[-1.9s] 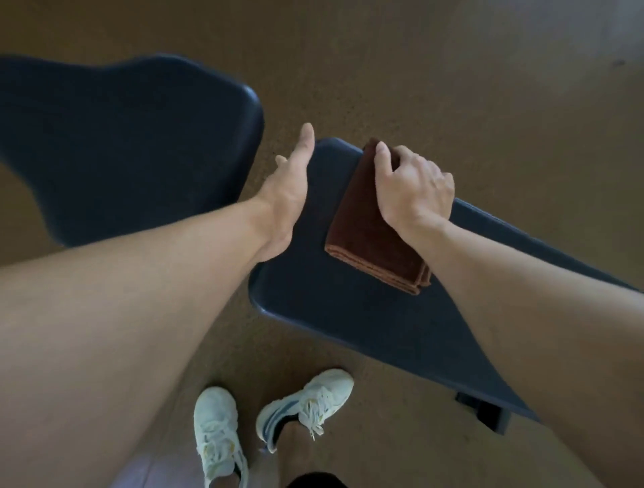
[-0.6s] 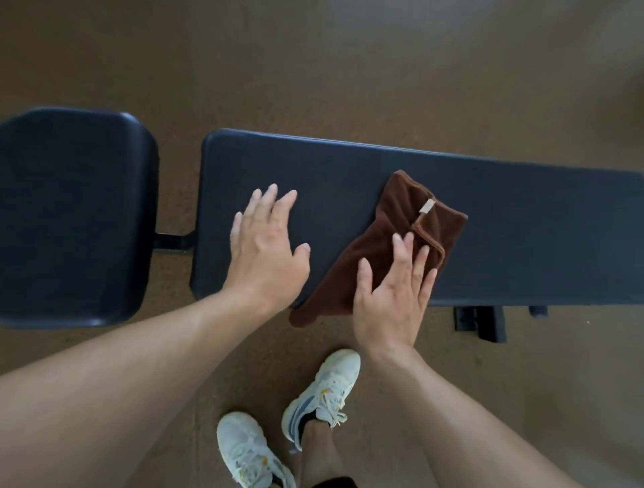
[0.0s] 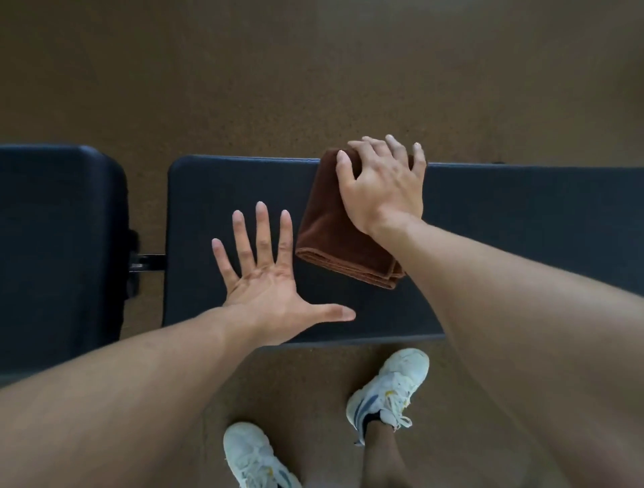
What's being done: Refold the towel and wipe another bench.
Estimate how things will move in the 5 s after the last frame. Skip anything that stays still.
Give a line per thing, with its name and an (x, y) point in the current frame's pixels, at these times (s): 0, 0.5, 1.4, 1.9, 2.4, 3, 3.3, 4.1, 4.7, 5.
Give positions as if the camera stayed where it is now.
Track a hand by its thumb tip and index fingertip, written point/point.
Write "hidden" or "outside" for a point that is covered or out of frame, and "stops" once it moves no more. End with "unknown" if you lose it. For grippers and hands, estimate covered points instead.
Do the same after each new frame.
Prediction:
brown towel: (352, 219) (368, 263) (440, 229) (320, 254) (175, 284) (472, 278) (503, 260) (483, 267) (527, 201) (530, 209)
left hand: (361, 311)/(280, 208) (343, 312)/(278, 210) (344, 329)/(275, 209) (187, 365)/(141, 328) (174, 408)/(136, 367) (382, 295)/(362, 231) (438, 238)/(391, 185) (466, 291)/(395, 190) (460, 291)/(397, 188) (460, 290)/(395, 186)
right hand: (346, 150)/(355, 139) (345, 255)/(364, 260) (435, 173)/(440, 149) (284, 233)/(299, 185) (170, 357)/(150, 305) (444, 327)/(464, 289) (478, 255)/(506, 220) (455, 254)/(454, 260) (492, 156)/(476, 165) (520, 150)/(505, 169)

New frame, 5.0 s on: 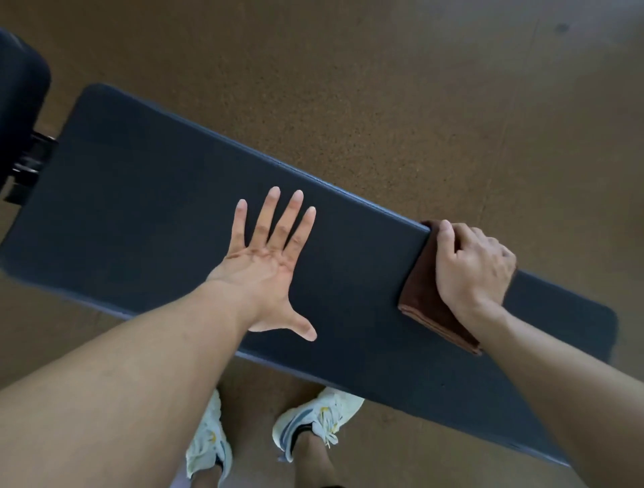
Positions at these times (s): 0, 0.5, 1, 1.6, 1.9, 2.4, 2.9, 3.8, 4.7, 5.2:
brown towel: (441, 284) (347, 274) (186, 220) (474, 345) (494, 361) (511, 326) (515, 332) (570, 385) (297, 271) (433, 322)
left hand: (323, 332)/(305, 205) (267, 281)/(230, 195) (133, 324)/(109, 255) (365, 376)/(402, 297) (414, 379)/(476, 284) (413, 388)/(480, 276) (425, 399)/(483, 275) (423, 396)/(484, 279) (297, 269)/(297, 217) (452, 328)/(440, 263)
right hand: (450, 222)/(439, 236) (316, 249)/(357, 217) (166, 252)/(156, 199) (451, 327)/(478, 291) (457, 348)/(492, 314) (500, 287)/(525, 253) (480, 311)/(507, 270) (583, 366)/(618, 354) (248, 318)/(273, 265) (391, 355)/(412, 310)

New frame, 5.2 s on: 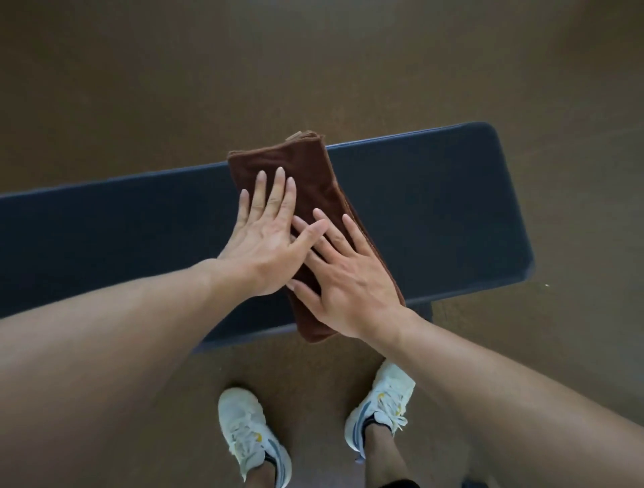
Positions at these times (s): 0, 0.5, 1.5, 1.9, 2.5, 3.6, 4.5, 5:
brown towel: (312, 226) (487, 211) (450, 253) (208, 289) outside (387, 193) (312, 243) outside
left hand: (320, 219)/(289, 174) (543, 182)/(508, 144) (473, 298)/(441, 238) (215, 339)/(190, 276) outside (387, 162)/(350, 127) (324, 285)/(311, 225) outside
right hand: (292, 277)/(292, 228) (480, 222)/(493, 184) (422, 319)/(433, 274) (226, 352)/(205, 313) outside (369, 184)/(354, 156) (310, 298)/(309, 256) outside

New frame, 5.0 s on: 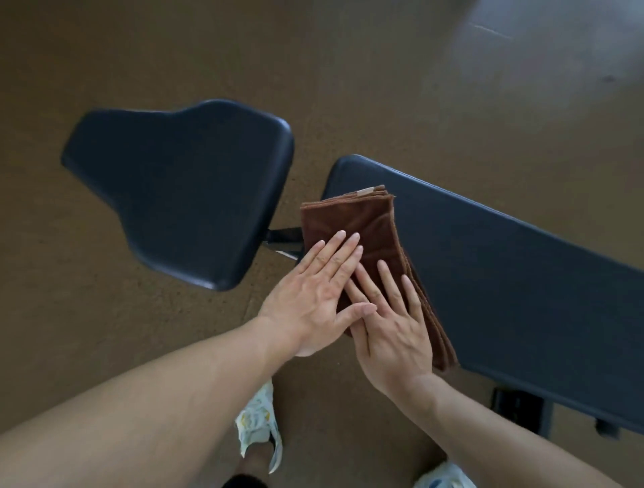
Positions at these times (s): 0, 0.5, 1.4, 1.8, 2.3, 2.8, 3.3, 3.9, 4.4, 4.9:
brown towel: (370, 267) (333, 258) (173, 102) (189, 131) (240, 118) (118, 121) (234, 232) (224, 192) (247, 127) (135, 116)
left hand: (372, 299)/(360, 243) (303, 254)/(295, 259) (133, 95)/(136, 120) (157, 135)/(149, 100) (222, 82)/(225, 101) (87, 126)/(84, 107) (238, 277)/(227, 225) (211, 203)/(206, 162) (228, 119)/(229, 85) (88, 115)/(95, 105)
right hand: (355, 308)/(349, 272) (338, 265)/(362, 245) (231, 119)/(228, 66) (191, 127)/(267, 126) (244, 86)/(265, 114) (99, 111)/(119, 115) (250, 258)/(248, 223) (237, 205)/(267, 183) (255, 118)/(277, 105) (106, 103)/(123, 117)

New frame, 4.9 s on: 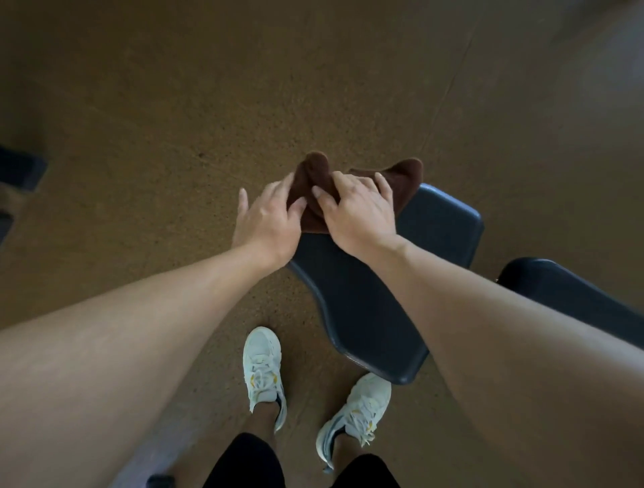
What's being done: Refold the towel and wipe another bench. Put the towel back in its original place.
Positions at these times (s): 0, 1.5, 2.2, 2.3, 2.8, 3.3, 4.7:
brown towel: (337, 193) hidden hidden hidden hidden hidden outside
left hand: (299, 192)/(293, 172) outside unknown

